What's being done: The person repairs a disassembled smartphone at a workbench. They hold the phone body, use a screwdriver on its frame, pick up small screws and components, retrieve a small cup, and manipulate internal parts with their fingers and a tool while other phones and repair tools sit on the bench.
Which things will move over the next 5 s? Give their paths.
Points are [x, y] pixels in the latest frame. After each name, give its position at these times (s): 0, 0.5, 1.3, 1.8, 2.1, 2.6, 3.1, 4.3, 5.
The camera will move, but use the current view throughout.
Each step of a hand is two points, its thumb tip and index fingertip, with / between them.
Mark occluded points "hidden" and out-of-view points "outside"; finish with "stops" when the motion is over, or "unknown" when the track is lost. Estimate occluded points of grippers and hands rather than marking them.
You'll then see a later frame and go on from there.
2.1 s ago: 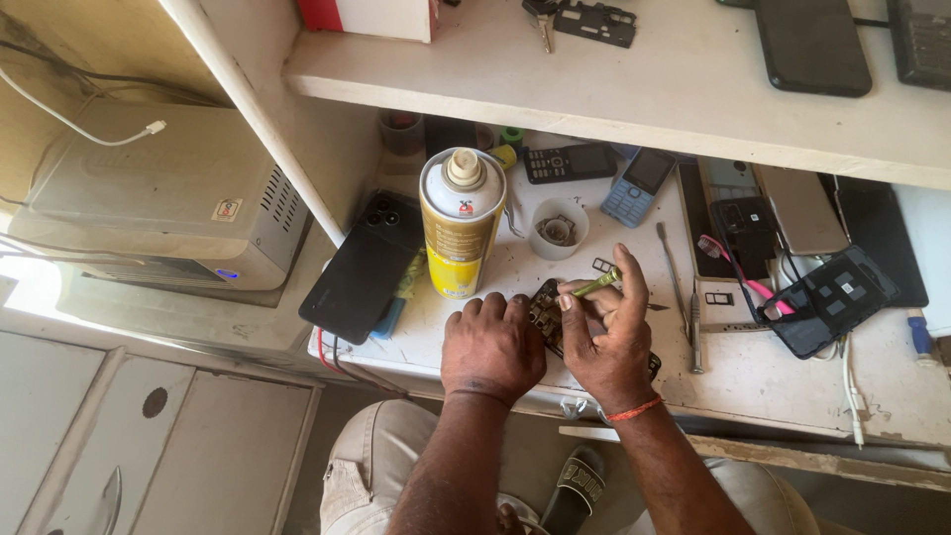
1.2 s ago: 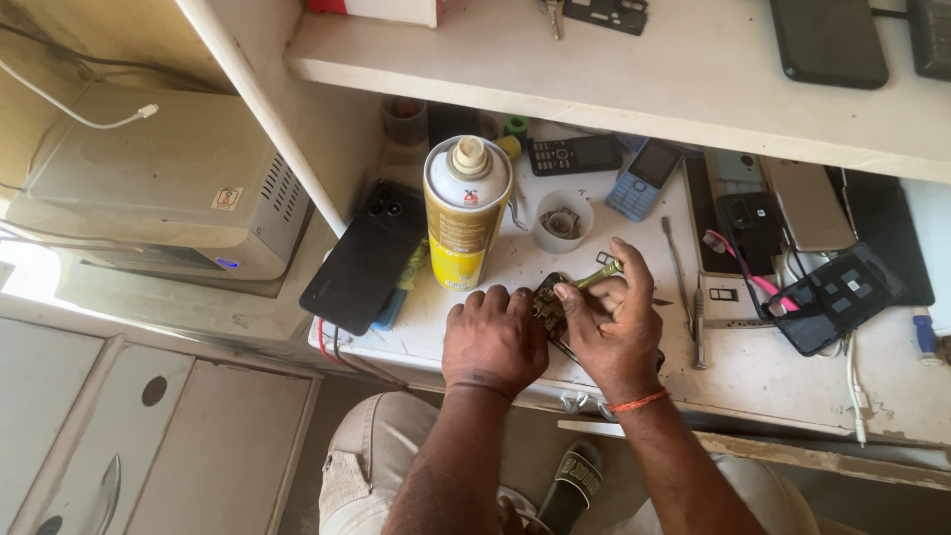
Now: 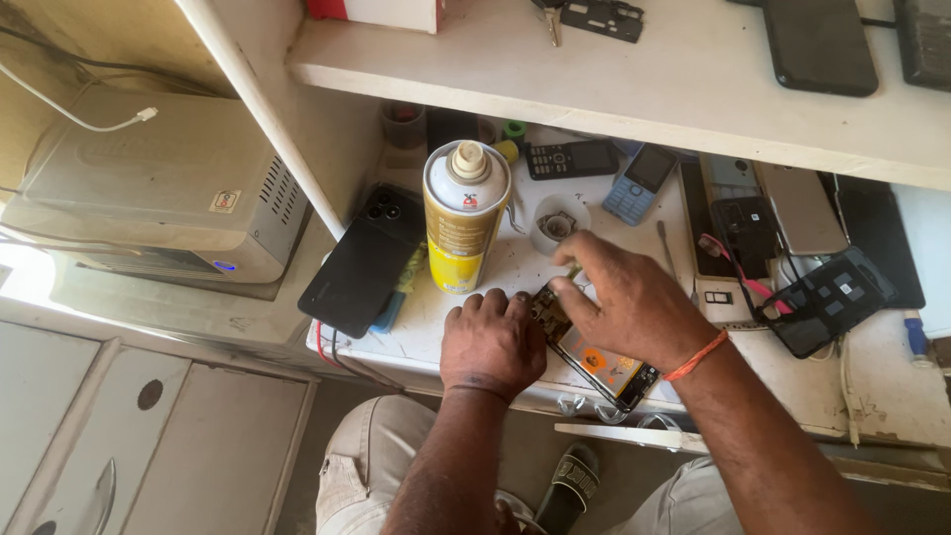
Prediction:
yellow-green screwdriver: [571, 273] [559, 284] [566, 279] [565, 282] [561, 276] [568, 279] [572, 278] [607, 271] [671, 409]
right hand: [551, 286]/[566, 263] [551, 291]/[559, 278] [549, 297]/[567, 269] [546, 295]/[562, 269] [554, 295]/[558, 266] [547, 294]/[563, 265] [550, 291]/[567, 259] [596, 279]/[605, 244] [637, 395]/[655, 384]

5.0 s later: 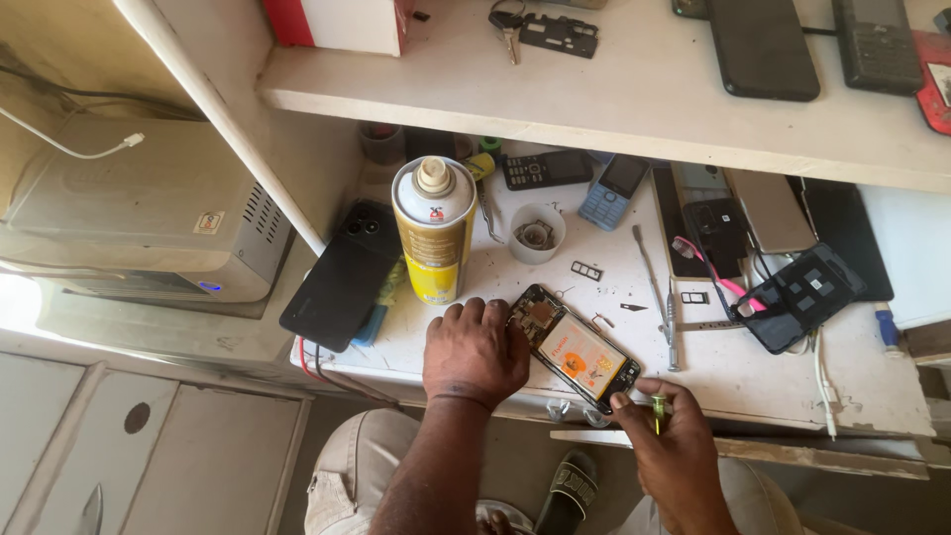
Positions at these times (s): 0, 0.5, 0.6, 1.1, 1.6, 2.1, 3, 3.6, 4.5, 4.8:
yellow-green screwdriver: [658, 410] [655, 384] [663, 378] [645, 404] [648, 389] [709, 365] [692, 365] [675, 358] [610, 303] [578, 323]
opened smartphone body with exposed battery: [574, 348] [583, 348] [588, 340] [582, 338] [583, 333] [621, 310] [601, 325] [586, 334] [574, 330] [550, 324]
right hand: [625, 397]/[643, 386] [617, 377]/[617, 386] [621, 371]/[621, 378] [643, 392]/[621, 346] [642, 377]/[623, 337] [659, 343]/[655, 336] [653, 354]/[657, 357] [626, 353]/[637, 366] [648, 286]/[607, 299] [561, 325]/[559, 307]

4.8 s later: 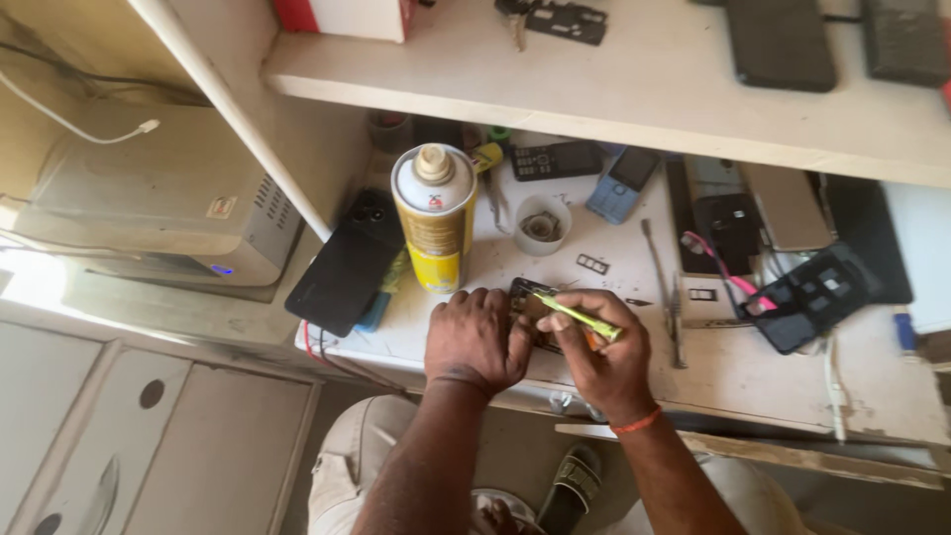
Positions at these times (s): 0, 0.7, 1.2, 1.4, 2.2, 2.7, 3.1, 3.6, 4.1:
yellow-green screwdriver: [582, 317] [598, 291] [587, 299] [584, 300] [578, 301] [561, 302] [555, 302] [544, 298] [538, 299]
opened smartphone body with exposed battery: [554, 317] [557, 322] [553, 323] [551, 322] [546, 317] [538, 313] [534, 310] [526, 307] [523, 306]
right hand: [564, 318]/[563, 300] [572, 299]/[633, 249] [563, 307]/[610, 259] [558, 306]/[601, 262] [553, 306]/[590, 264] [539, 307]/[565, 267] [545, 307]/[549, 270] [541, 305]/[541, 277] [531, 307]/[536, 271]

